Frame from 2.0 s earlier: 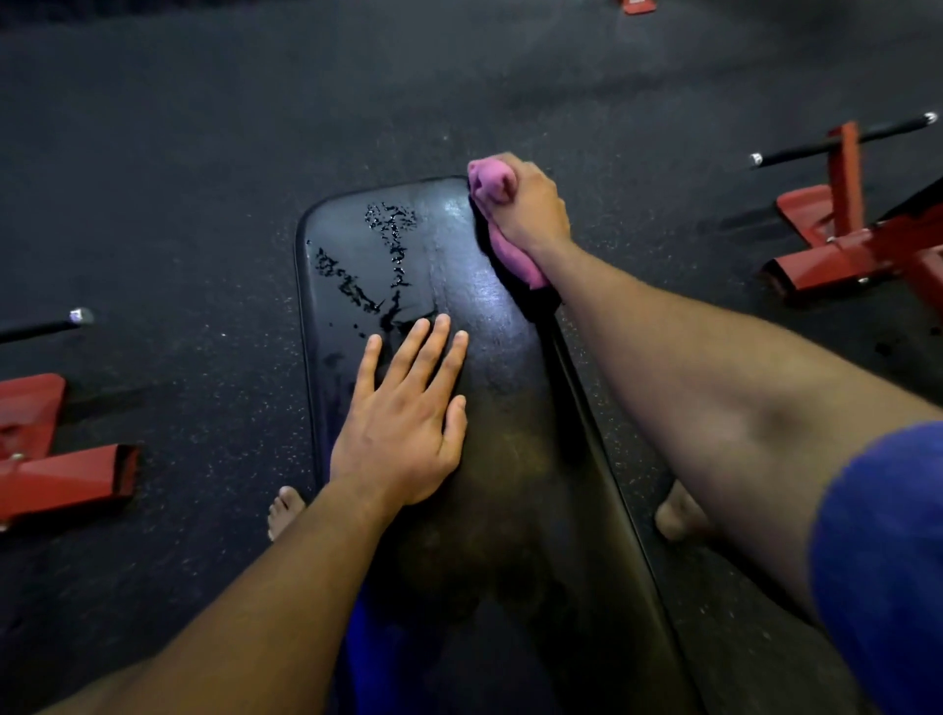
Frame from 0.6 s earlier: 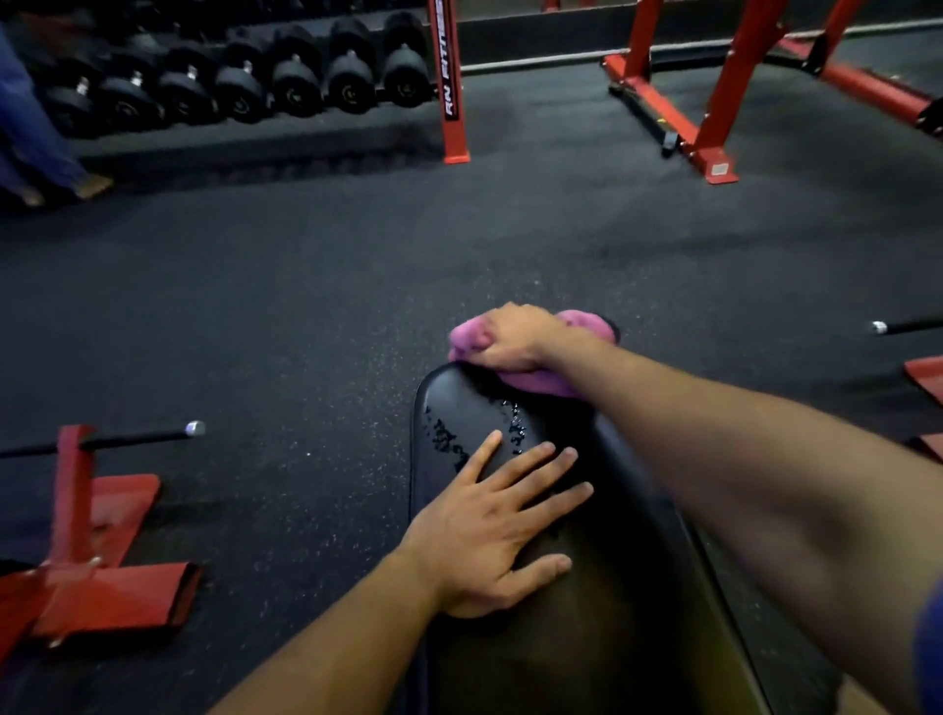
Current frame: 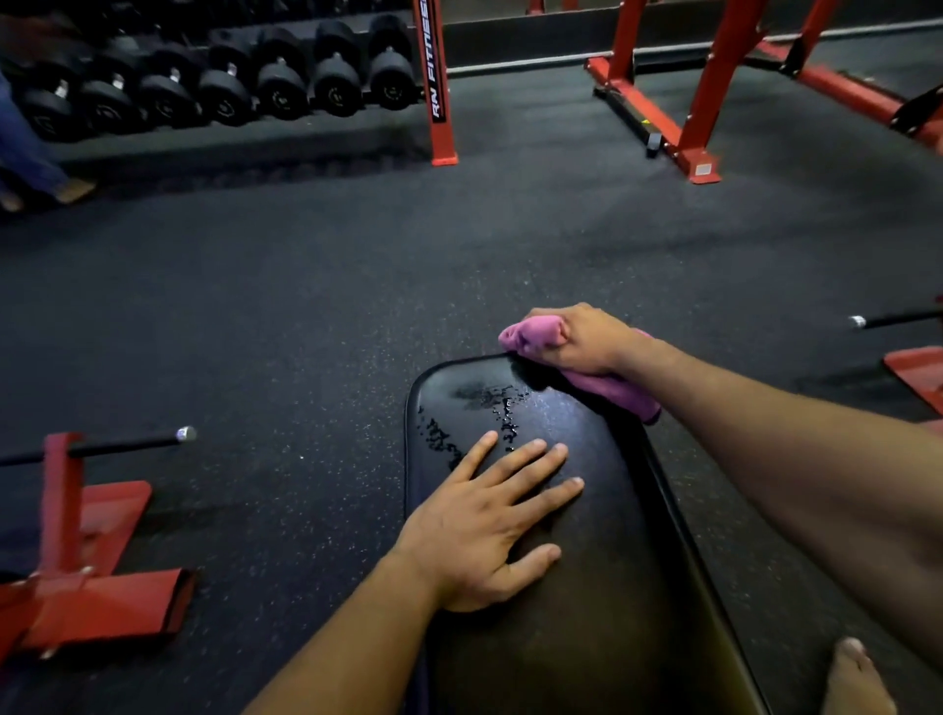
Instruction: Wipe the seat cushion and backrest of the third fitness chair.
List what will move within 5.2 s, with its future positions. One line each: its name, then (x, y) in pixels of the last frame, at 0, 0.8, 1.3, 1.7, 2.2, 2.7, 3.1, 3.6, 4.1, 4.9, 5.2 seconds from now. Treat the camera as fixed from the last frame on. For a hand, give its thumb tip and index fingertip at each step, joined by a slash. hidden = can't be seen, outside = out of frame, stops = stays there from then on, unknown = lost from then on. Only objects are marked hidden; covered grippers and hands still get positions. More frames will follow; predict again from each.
pink cleaning cloth: (582, 361) (603, 402) (508, 427) (524, 422) (499, 447) (609, 533) (515, 585) (451, 480) (381, 556) (397, 520) outside
left hand: (555, 541)/(577, 472) outside/(596, 636) outside/(605, 679) outside/(601, 674) outside/(598, 680) outside outside outside/(655, 714) outside/(643, 700) outside outside
right hand: (523, 350)/(516, 341) (529, 377)/(521, 344) (441, 425)/(428, 384) (479, 427)/(442, 392) (447, 446)/(409, 411) (528, 527)/(506, 459) (492, 629)/(439, 569) (425, 505)/(372, 479) (387, 642)/(394, 592) (349, 612)/(378, 559) outside

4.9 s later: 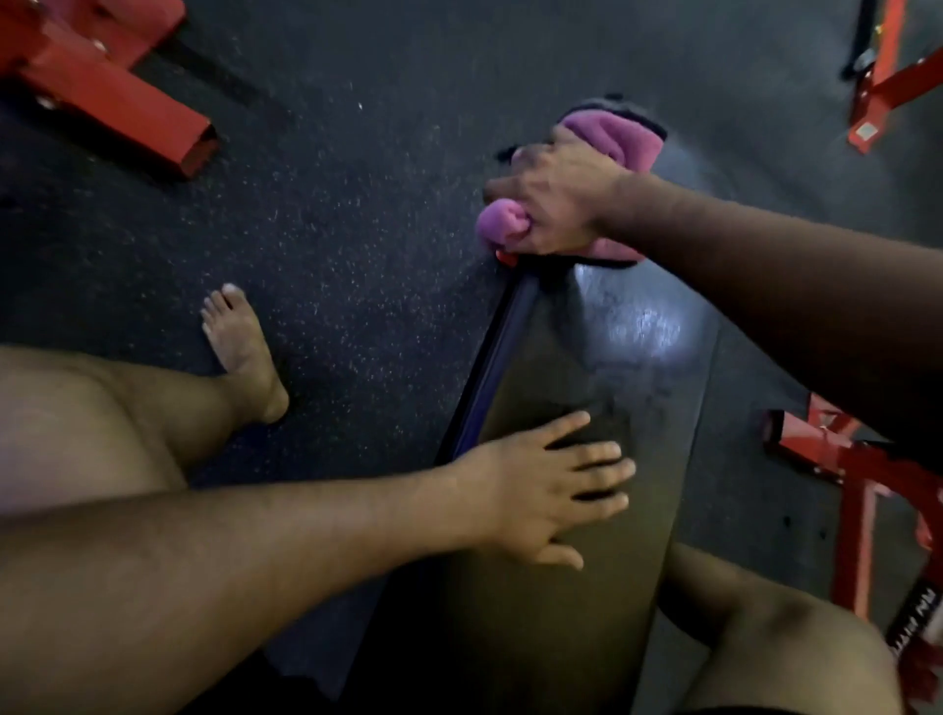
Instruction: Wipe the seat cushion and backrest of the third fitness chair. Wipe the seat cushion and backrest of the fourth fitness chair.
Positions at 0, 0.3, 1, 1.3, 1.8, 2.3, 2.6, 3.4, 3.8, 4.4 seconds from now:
pink cleaning cloth: (578, 189) (503, 314) (496, 289) (676, 238) (699, 26) hidden hidden hidden hidden outside
left hand: (582, 541)/(625, 475) (578, 542)/(619, 473) (591, 537)/(628, 469) (589, 455)/(589, 375) (448, 71)/outside unknown
right hand: (493, 231)/(526, 212) (435, 398)/(470, 367) (431, 247)/(494, 267) (722, 115)/(674, 151) outside unknown

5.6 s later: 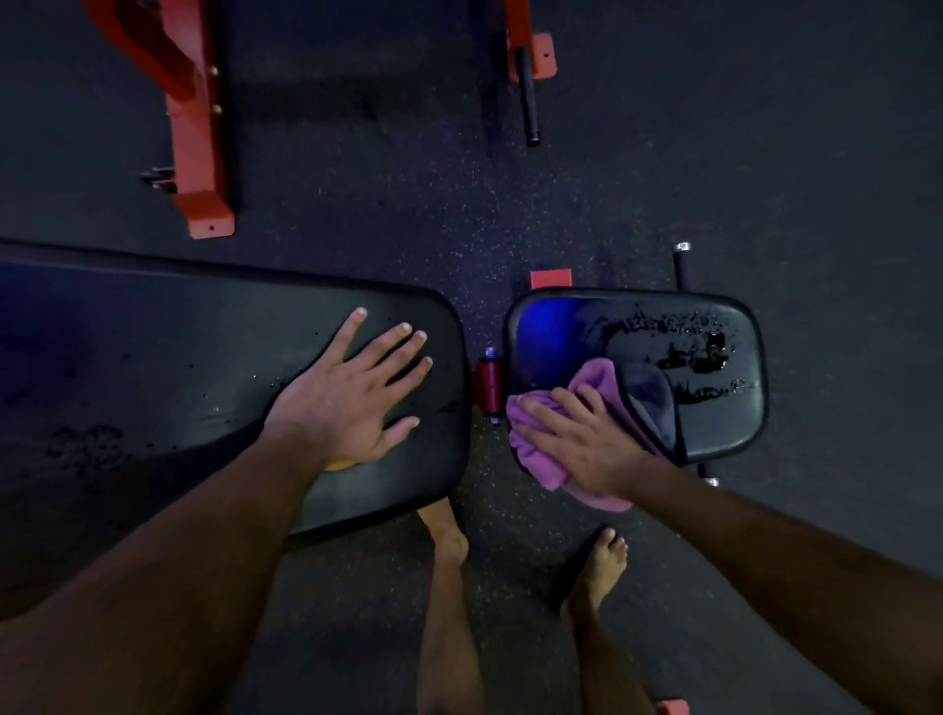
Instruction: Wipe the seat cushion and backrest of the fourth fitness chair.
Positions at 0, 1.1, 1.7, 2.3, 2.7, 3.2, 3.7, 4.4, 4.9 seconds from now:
pink cleaning cloth: (589, 431) (556, 439) (642, 459) (749, 448) (648, 446) (695, 463) (624, 399) (737, 420) (758, 376)
left hand: (413, 416)/(419, 353) (414, 413)/(420, 351) (568, 358)/(589, 314) (585, 355)/(596, 304) (584, 356)/(594, 305) (582, 359)/(595, 307) (434, 423)/(433, 366) (438, 415)/(440, 358) (438, 413)/(440, 356)
right hand: (567, 475)/(524, 406) (529, 487)/(498, 411) (584, 487)/(598, 405) (734, 423)/(759, 388) (594, 454)/(601, 395) (638, 471)/(653, 410) (583, 420)/(569, 361) (700, 402)/(710, 352) (741, 344)/(736, 306)

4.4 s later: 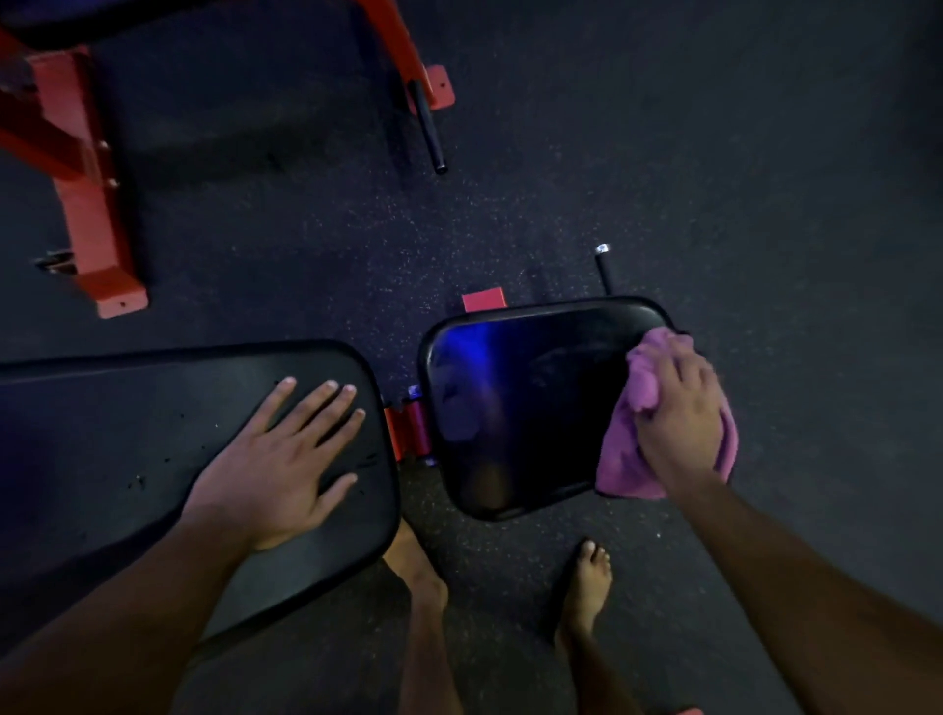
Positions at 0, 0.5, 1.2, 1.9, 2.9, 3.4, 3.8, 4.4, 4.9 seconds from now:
pink cleaning cloth: (666, 419) (679, 370) (676, 273) (515, 307) (586, 299) (514, 307) (454, 381) (453, 347) (475, 518)
left hand: (350, 475)/(348, 411) (350, 472)/(348, 408) (353, 475)/(349, 410) (346, 465)/(346, 406) (344, 461)/(347, 396) (350, 459)/(354, 391) (346, 464)/(350, 398) stops
right hand: (629, 406)/(628, 354) (656, 340)/(645, 302) (618, 264)/(607, 255) (444, 316)/(455, 315) (519, 303)/(516, 300) (455, 335)/(436, 296) (448, 490)/(436, 462) (416, 443)/(411, 413) (430, 526)/(426, 507)

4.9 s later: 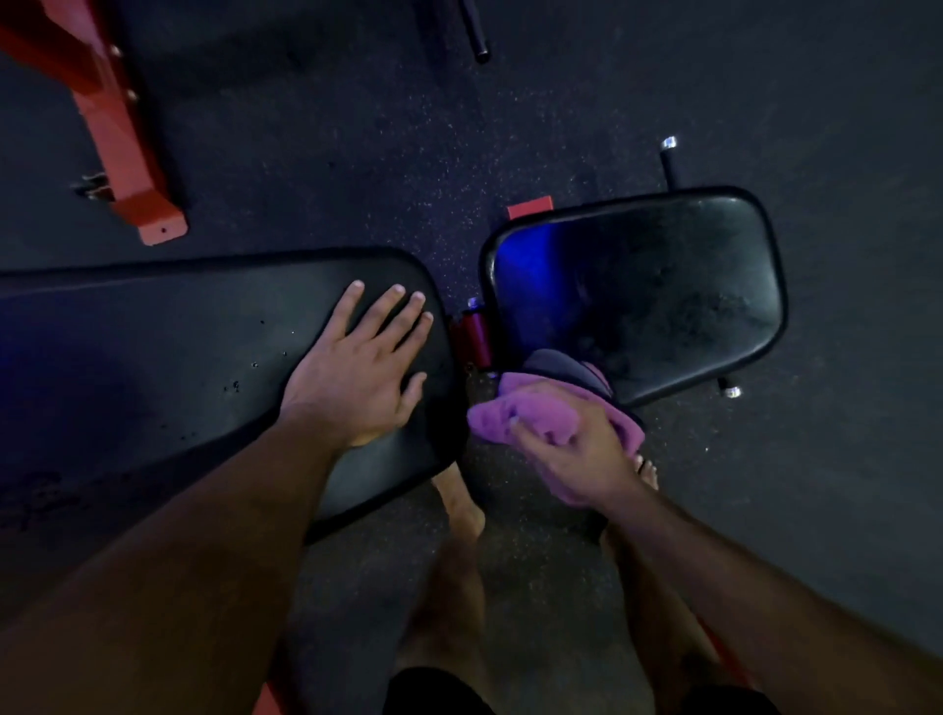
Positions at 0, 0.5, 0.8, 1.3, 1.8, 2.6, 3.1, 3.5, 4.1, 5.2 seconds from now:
pink cleaning cloth: (557, 422) (579, 460) (543, 418) (667, 392) (588, 410) (670, 443) (707, 370) (760, 242) (789, 319) hidden
left hand: (421, 371)/(416, 308) (431, 374)/(428, 309) (432, 376)/(431, 309) (432, 375)/(432, 308) (431, 375)/(426, 313) (542, 317)/(526, 277) (659, 306)/(673, 247) (655, 308)/(669, 248) (650, 310)/(669, 250) outside
right hand: (512, 428)/(505, 412) (637, 456)/(622, 444) (569, 405)/(610, 421) (731, 378)/(726, 382) (654, 390)/(671, 397) (726, 413)/(751, 409) (763, 331)/(795, 315) (736, 196)/(729, 172) (766, 275)/(775, 215) unknown

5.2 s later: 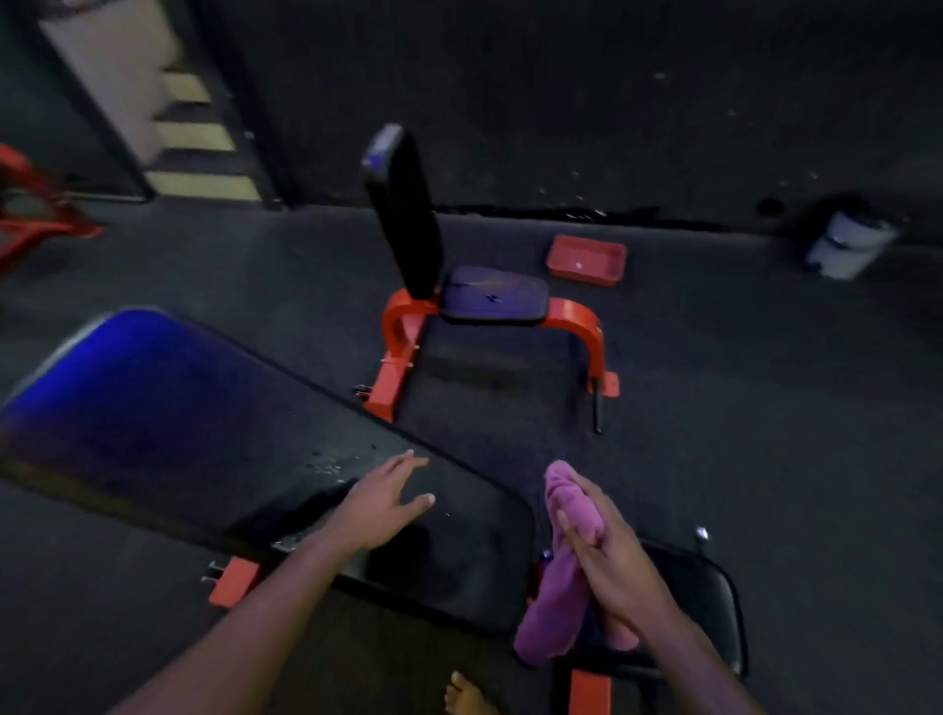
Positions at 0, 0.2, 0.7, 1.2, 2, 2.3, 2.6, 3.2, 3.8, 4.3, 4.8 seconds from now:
pink cleaning cloth: (572, 568) (486, 492) (297, 381) (221, 344) (283, 355) (271, 386) (168, 327) (267, 374) (260, 377) (227, 376) (155, 437)
left hand: (431, 494)/(424, 456) (344, 462)/(334, 434) (171, 436)/(121, 408) (171, 428)/(111, 400) (201, 429)/(127, 420) (194, 433)/(129, 427) (192, 436)/(128, 430) (193, 436)/(128, 430) (192, 438)/(130, 431) (293, 490)/(255, 464) (288, 502)/(258, 465)
right hand: (560, 516)/(557, 476) (476, 446)/(461, 423) (273, 334)/(251, 309) (205, 316)/(170, 297) (265, 361)/(218, 342) (237, 406)/(185, 386) (114, 336)/(75, 312) (240, 399)/(184, 384) (241, 404)/(182, 385) (200, 387)/(140, 377) (156, 478)/(87, 502)

